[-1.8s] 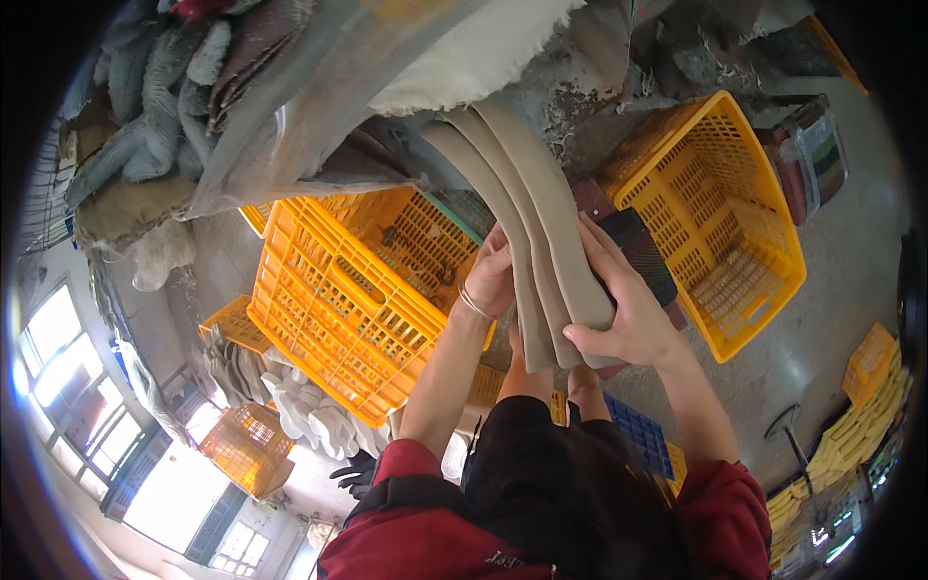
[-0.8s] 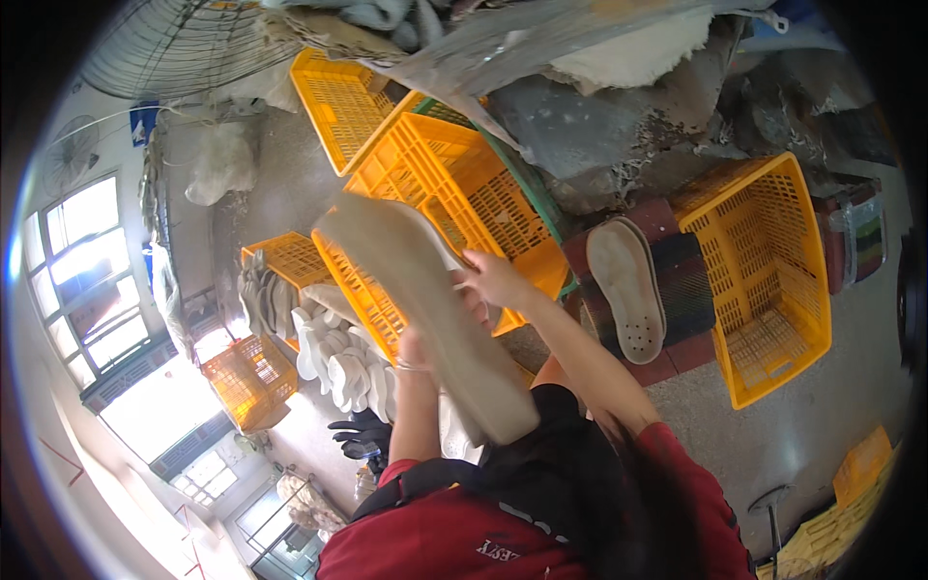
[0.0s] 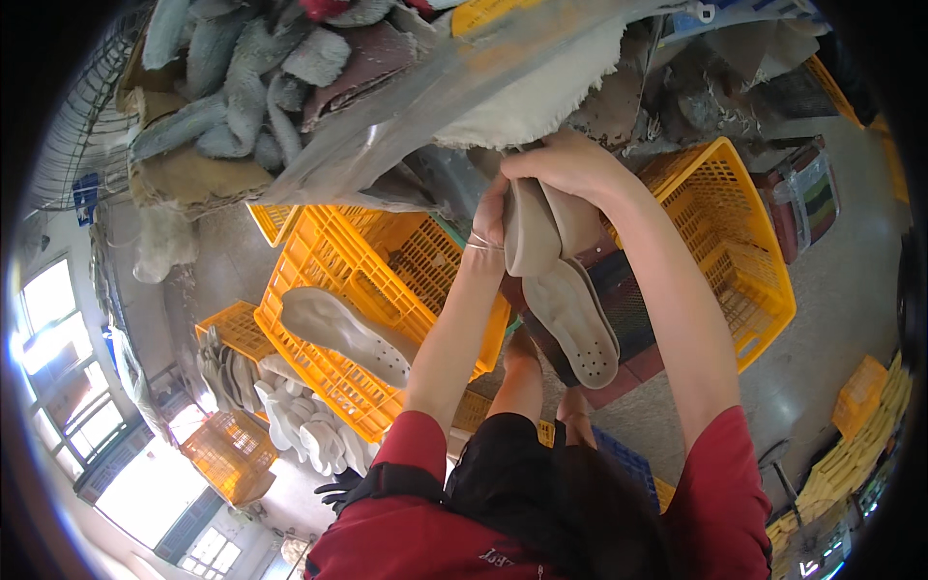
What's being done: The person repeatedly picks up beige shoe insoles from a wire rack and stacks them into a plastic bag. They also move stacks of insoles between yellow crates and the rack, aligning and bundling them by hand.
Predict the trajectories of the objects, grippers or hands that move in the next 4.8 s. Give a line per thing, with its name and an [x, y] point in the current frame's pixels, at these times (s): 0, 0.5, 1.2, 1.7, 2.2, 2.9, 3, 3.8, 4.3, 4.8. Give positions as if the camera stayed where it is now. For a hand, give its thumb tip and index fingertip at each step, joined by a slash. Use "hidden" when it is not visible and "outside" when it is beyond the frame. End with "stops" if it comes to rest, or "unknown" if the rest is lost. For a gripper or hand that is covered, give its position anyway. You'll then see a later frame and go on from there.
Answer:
pair of beige insoles: [545, 210] [547, 224] [537, 217] [529, 257] [528, 261] [538, 269] [532, 265] [531, 218] [521, 170] [510, 150]
left hand: [508, 160]/[546, 160] [511, 165]/[546, 160] [504, 168]/[528, 172] [513, 220]/[540, 219] [508, 213]/[524, 215] [525, 251]/[549, 252] [511, 240]/[541, 245] [525, 196]/[566, 196] [539, 141]/[576, 141] [546, 130]/[581, 130]
right hand: [513, 169]/[529, 163] [516, 193]/[543, 174] [528, 173]/[542, 183] [538, 300]/[561, 241] [547, 294]/[565, 231] [545, 357]/[584, 291] [550, 355]/[599, 291] [515, 281]/[571, 211] [519, 196]/[555, 155] [512, 196]/[551, 146]

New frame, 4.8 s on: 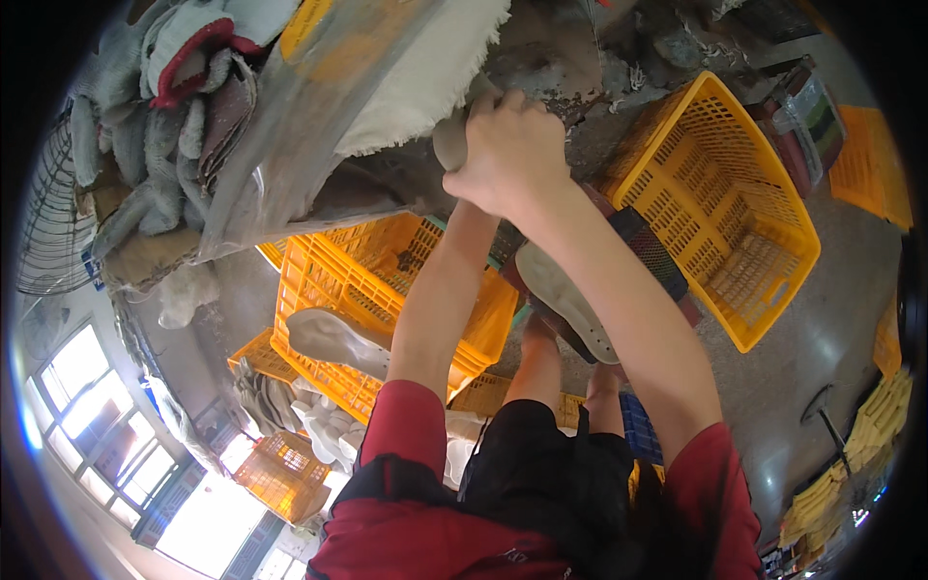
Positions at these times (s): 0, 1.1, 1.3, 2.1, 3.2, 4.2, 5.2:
pair of beige insoles: [461, 133] [342, 414] [345, 392] [349, 360] stops
pair of beige insoles: [566, 302] [576, 285] [592, 295] [565, 259] [530, 229] [499, 220] [513, 211]
left hand: [496, 103]/[534, 93] [317, 416]/[328, 398] [325, 389]/[337, 368] [547, 248]/[575, 235] [501, 209]/[526, 200] [468, 188]/[485, 187] [504, 193]/[537, 185]
right hand: [466, 182]/[496, 119] [596, 315]/[604, 284] [608, 327]/[610, 300] [567, 317]/[597, 256] [536, 273]/[529, 209] [496, 215]/[498, 191] [507, 279]/[528, 189]

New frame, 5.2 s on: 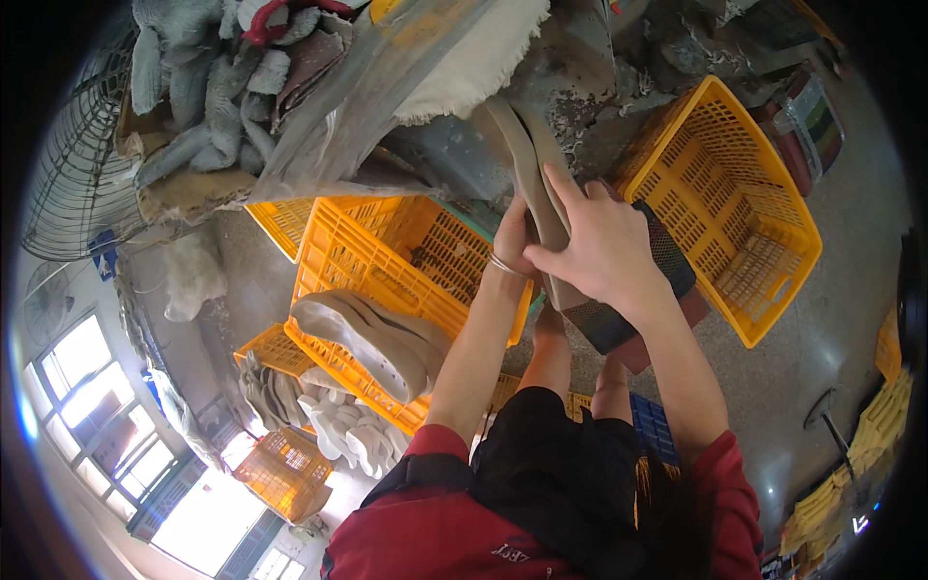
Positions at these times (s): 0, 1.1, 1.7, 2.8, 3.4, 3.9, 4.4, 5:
pair of beige insoles: [371, 341] [371, 341] [371, 341] [356, 341] [207, 387] [163, 370] [163, 392] [151, 380]
pair of beige insoles: [536, 196] [505, 172] [578, 347] [318, 416] [210, 392] [181, 392] [172, 404] [156, 388]
beige insole: hidden hidden hidden [379, 337] [230, 359] [189, 363] [183, 388] [161, 372]
left hand: [528, 178]/[558, 172] [515, 162]/[539, 147] [569, 337]/[600, 314] [305, 421]/[319, 409] [211, 399]/[214, 386] [180, 397]/[175, 381] [184, 406]/[180, 395] [188, 414]/[184, 426]
right hand: [536, 250]/[554, 170] [512, 202]/[515, 148] [606, 439]/[628, 383] [360, 370]/[367, 349] [213, 405]/[208, 383] [141, 382]/[135, 377] [165, 392]/[152, 391] [146, 375]/[145, 376]

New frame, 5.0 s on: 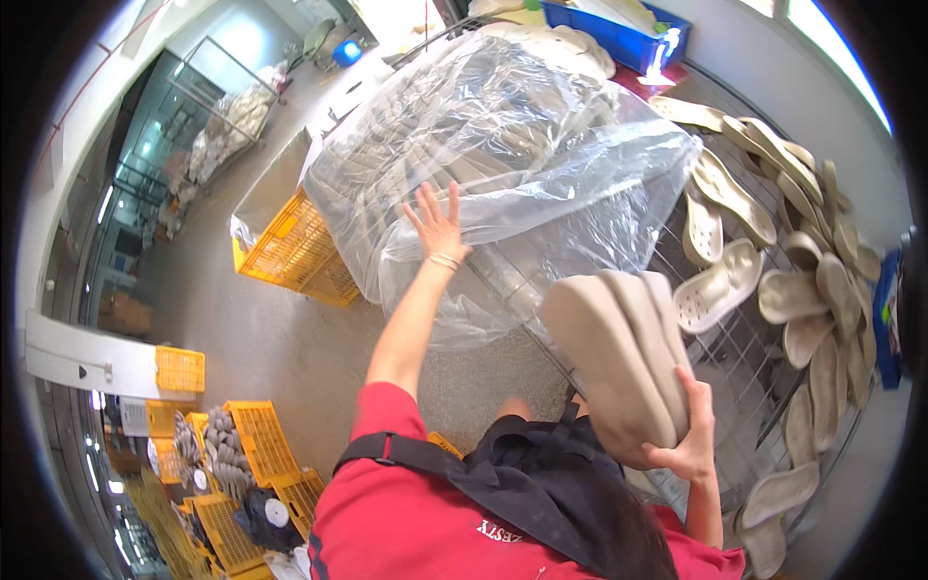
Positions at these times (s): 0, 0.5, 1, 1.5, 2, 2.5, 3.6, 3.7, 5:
large clear plastic bag: [493, 181] [423, 136] [481, 181] [505, 159] stops
stack of beige insoles: hidden hidden hidden [702, 223] [706, 234] [770, 306] [759, 335] [760, 331] [675, 259]
beige insole: hidden hidden hidden hidden hidden hidden [824, 308] [824, 308] [762, 285]
beige insole: hidden hidden hidden [666, 367] [609, 445] stops
left hand: [469, 241]/[441, 191] [393, 124]/[420, 107] [379, 175]/[375, 164] [680, 238]/[664, 215] [665, 230]/[671, 243] [680, 334]/[646, 362] [730, 342]/[725, 348] [733, 334]/[727, 342] [650, 274]/[644, 253]
right hand: [647, 446]/[679, 367] [410, 192]/[398, 142] [475, 226]/[471, 205] [721, 337]/[728, 338] [712, 268]/[722, 263] [770, 317]/[769, 312] [829, 406]/[834, 404] [835, 398]/[839, 399] [803, 288]/[806, 270]

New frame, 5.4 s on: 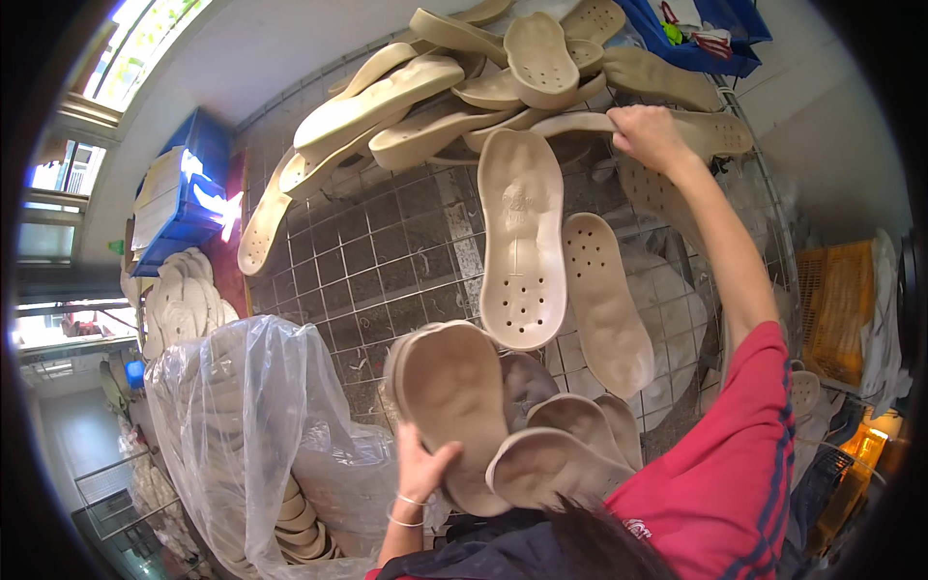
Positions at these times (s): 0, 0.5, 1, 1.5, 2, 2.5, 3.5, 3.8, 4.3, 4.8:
large clear plastic bag: [261, 442] [261, 442] [261, 442] [261, 442] [286, 473] [244, 522] [280, 474] stops
stack of beige insoles: [450, 413] [362, 316] [359, 383] [395, 449] [405, 457] [261, 532] [281, 514] stops
stack of beige insoles: [563, 461] [563, 461] [563, 461] [563, 461] [563, 461] [559, 451] [553, 429] [594, 444] [447, 453] [456, 453]
beige insole: [609, 128] [685, 227] stops
beige insole: [572, 450] [572, 450] [572, 450] [572, 450] [572, 450] [572, 450] [572, 450] [572, 450] [572, 450] [480, 395]
left hand: [447, 442]/[420, 413] [300, 320]/[329, 292] [332, 406]/[355, 388] [391, 494]/[371, 476] [316, 506]/[290, 493] [180, 568]/[182, 567] [482, 484]/[484, 446] [561, 431]/[531, 401] [418, 466]/[454, 440] [478, 459]/[388, 426]
right hand: [624, 134]/[624, 126] [438, 207]/[438, 170] [516, 420]/[507, 386] [437, 494]/[424, 437] [378, 482]/[368, 425] [237, 553]/[218, 521] [587, 463]/[607, 401] [605, 463]/[640, 421] [520, 478]/[539, 446] [488, 470]/[495, 433]

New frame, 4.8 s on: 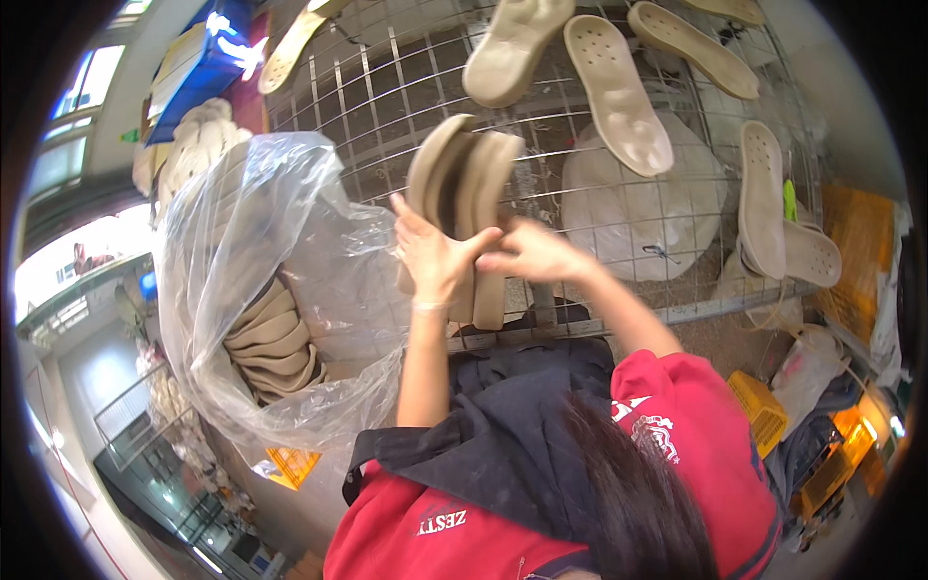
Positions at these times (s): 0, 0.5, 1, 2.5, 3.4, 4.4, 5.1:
stack of beige insoles: [461, 217] [479, 227] [455, 243] [482, 282] [473, 283] stops
beige insole: [493, 217] [508, 226] [470, 236] [492, 261] stops
left hand: [485, 233]/[391, 194] [467, 245]/[422, 189] [425, 250]/[434, 246] [424, 278]/[389, 249] [484, 276]/[460, 226] [483, 343]/[481, 301] [443, 307]/[437, 267]
right hand: [495, 243]/[505, 216] [589, 204]/[571, 191] [485, 244]/[518, 250] [542, 336]/[573, 254] [538, 355]/[562, 283] [538, 350]/[560, 283] [535, 347]/[555, 287]

